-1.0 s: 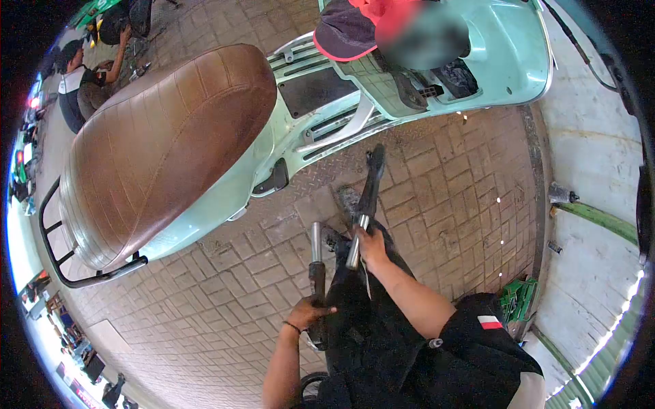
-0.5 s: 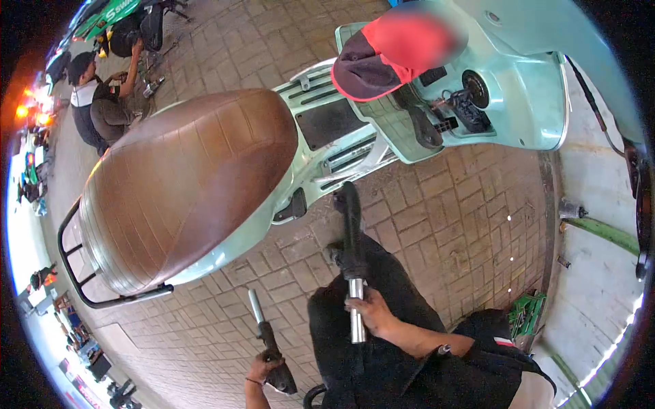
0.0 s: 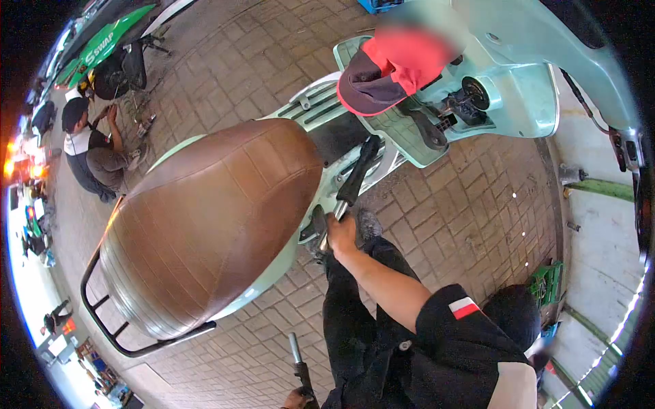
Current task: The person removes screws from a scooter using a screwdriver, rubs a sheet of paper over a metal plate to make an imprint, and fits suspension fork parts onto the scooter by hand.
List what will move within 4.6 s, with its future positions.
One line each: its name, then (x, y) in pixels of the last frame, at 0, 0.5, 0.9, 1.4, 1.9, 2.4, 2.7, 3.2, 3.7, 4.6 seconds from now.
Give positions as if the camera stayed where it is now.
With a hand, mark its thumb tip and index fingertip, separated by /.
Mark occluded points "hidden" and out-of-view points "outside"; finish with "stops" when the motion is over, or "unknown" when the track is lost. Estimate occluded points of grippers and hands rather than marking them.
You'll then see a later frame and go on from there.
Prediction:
black and chrome suspension fork leg: (351, 189) (357, 166) (355, 168) (361, 166) stops
black and chrome suspension fork leg: (303, 376) (277, 366) (275, 343) (301, 323) (180, 88) (305, 101) (321, 101) (319, 97) (314, 108) (314, 108)
left hand: (312, 393)/(310, 387) (288, 389)/(287, 383) (281, 373)/(279, 370) (288, 384)/(290, 373) (143, 124)/(150, 120) (284, 120)/(289, 120) (318, 117)/(326, 109) (311, 116)/(315, 103) (225, 249)/(219, 224) (351, 231)/(346, 215)
right hand: (328, 214)/(333, 214) (335, 168)/(341, 175) (334, 175)/(341, 181) (377, 239)/(379, 233) (456, 298)/(457, 298) (438, 296)/(438, 298) (439, 291)/(439, 295) (422, 310)/(421, 313) (396, 280)/(392, 278) (376, 112)/(389, 100)

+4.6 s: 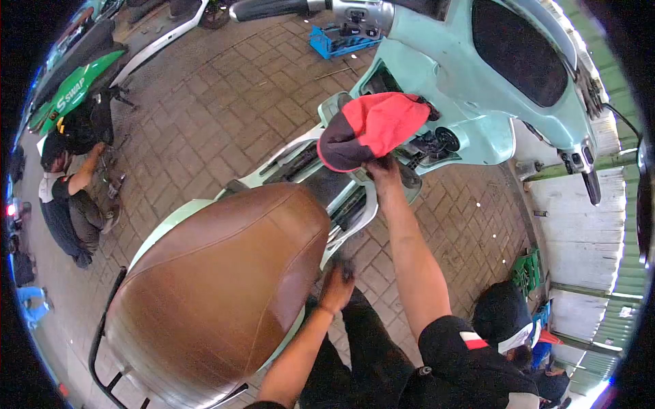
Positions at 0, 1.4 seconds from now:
mint green glovebox lid: (384, 174) (384, 153)
left hand: (355, 272)/(347, 259) (380, 294)/(375, 283)
right hand: (363, 164)/(370, 150) (407, 247)/(407, 239)

